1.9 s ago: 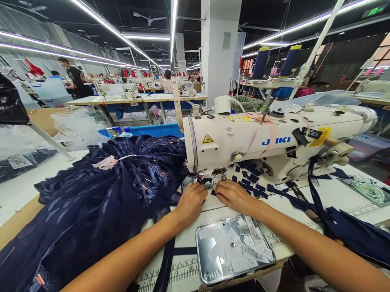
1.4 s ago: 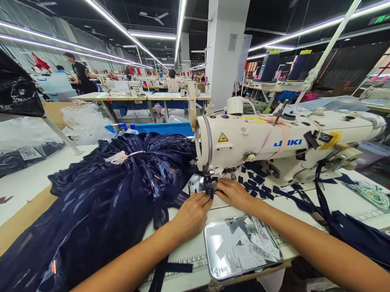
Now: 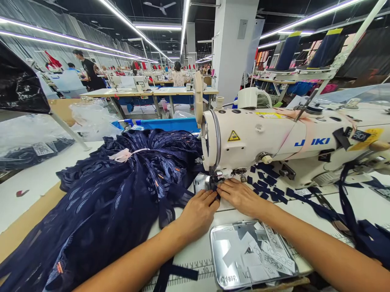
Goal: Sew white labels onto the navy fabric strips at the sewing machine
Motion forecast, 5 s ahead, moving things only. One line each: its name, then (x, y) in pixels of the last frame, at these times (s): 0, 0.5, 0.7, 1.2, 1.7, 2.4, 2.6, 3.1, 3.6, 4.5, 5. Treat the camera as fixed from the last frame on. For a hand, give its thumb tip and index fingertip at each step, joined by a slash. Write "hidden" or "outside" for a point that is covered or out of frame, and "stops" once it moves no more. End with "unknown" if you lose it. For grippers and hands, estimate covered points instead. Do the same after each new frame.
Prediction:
navy fabric strip: (182, 195) (182, 194) (183, 195) (184, 194) (182, 193) (211, 182) stops
left hand: (212, 209)/(219, 204) (212, 203)/(219, 196) (213, 202)/(219, 195) (212, 198)/(219, 192) (208, 198)/(216, 195) (201, 195)/(212, 190) (200, 196)/(213, 190) (202, 200)/(212, 192) (201, 200)/(212, 192) (198, 197)/(211, 189) (196, 188)/(210, 182)
right hand: (224, 195)/(219, 197) (227, 189)/(216, 187) (228, 188)/(215, 186) (229, 187)/(216, 183) (223, 187)/(216, 183) (220, 192)/(213, 191) (222, 190)/(214, 191) (222, 194)/(214, 193) (221, 194)/(216, 195) (220, 192)/(216, 192) (220, 189)/(214, 186)

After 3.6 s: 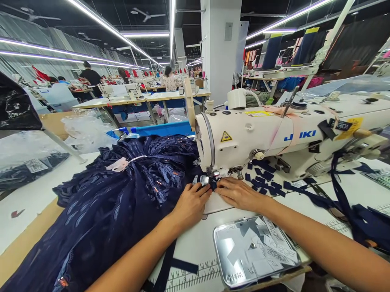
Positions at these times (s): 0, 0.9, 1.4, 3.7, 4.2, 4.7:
navy fabric strip: (212, 183) (211, 182) (210, 182) (183, 204) stops
left hand: (202, 202)/(212, 192) (199, 199)/(211, 190) (196, 191)/(209, 183) outside unknown
right hand: (221, 194)/(216, 195) (219, 192)/(216, 192) (220, 188)/(214, 186) (220, 180)/(219, 180) (225, 183)/(220, 183) (227, 181)/(223, 183)

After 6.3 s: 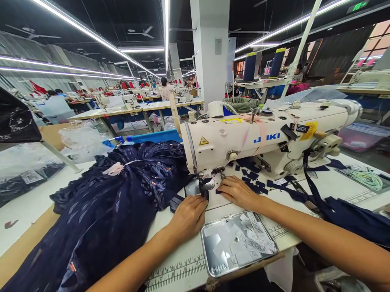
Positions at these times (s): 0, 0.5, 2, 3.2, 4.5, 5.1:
navy fabric strip: (177, 202) (177, 204) (177, 203) (176, 200) (201, 185) (201, 185)
left hand: (202, 212)/(210, 207) (199, 218)/(209, 209) (199, 211)/(207, 204) (203, 199)/(208, 193) (192, 200)/(203, 193) (194, 200)/(202, 193)
right hand: (221, 192)/(217, 192) (209, 190)/(208, 192) (210, 195)/(207, 195) (213, 187)/(204, 185) (209, 192)/(203, 194) (209, 193)/(205, 194)

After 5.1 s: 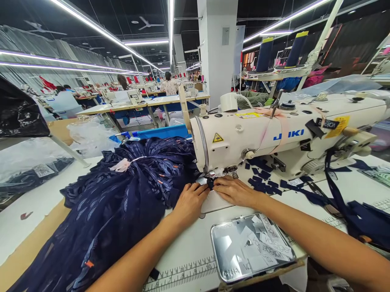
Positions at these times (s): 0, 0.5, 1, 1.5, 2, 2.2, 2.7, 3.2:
left hand: (202, 198)/(210, 191) (198, 195)/(209, 188) (201, 189)/(204, 188) (196, 188)/(203, 179) (197, 185)/(204, 178) (197, 185)/(205, 178) (198, 182)/(206, 177) (198, 182)/(204, 178)
right hand: (218, 191)/(213, 192) (217, 191)/(211, 188) (216, 178)/(214, 181) (220, 180)/(216, 183) (216, 182)/(217, 185) (216, 182)/(217, 184) (217, 180)/(215, 182) (216, 179)/(216, 180)

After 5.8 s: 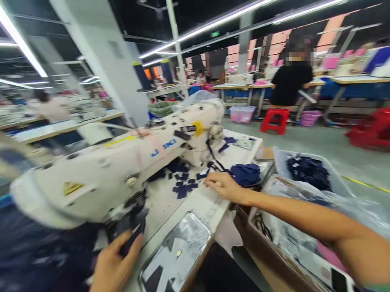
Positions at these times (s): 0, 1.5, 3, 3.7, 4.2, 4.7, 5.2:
navy fabric strip: (129, 231) (135, 238) (133, 233) (134, 229) (133, 227) (128, 233) (130, 231)
left hand: (135, 239)/(132, 252) (133, 271)/(143, 252) (134, 264)/(144, 249) (137, 253)/(144, 240) (136, 244)/(143, 233) (117, 264)/(132, 247) (120, 261)/(134, 239)
right hand: (203, 184)/(202, 190) (145, 229)/(145, 230) (147, 230)/(140, 237) (150, 222)/(137, 229) (150, 221)/(137, 226) (141, 232)/(138, 233) (143, 230)/(135, 238)

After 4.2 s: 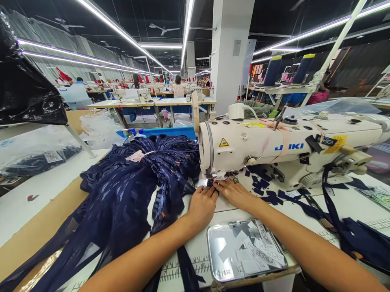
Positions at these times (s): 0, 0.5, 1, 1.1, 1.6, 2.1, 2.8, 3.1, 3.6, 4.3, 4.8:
left hand: (211, 198)/(216, 194) (199, 199)/(209, 197) (200, 199)/(210, 193) (200, 199)/(211, 193) (200, 202)/(210, 194) (200, 198)/(210, 192) (201, 189)/(204, 187) (197, 188)/(205, 180) (196, 187)/(205, 180) (198, 184)/(208, 177) (199, 184)/(206, 178)
right hand: (224, 190)/(213, 186) (217, 193)/(213, 191) (218, 193)/(211, 193) (218, 193)/(211, 194) (217, 195)/(212, 195) (216, 195)/(211, 193) (217, 183)/(211, 181) (216, 183)/(212, 183) (216, 185)/(214, 186) (215, 185)/(216, 188) (215, 194)/(214, 183)

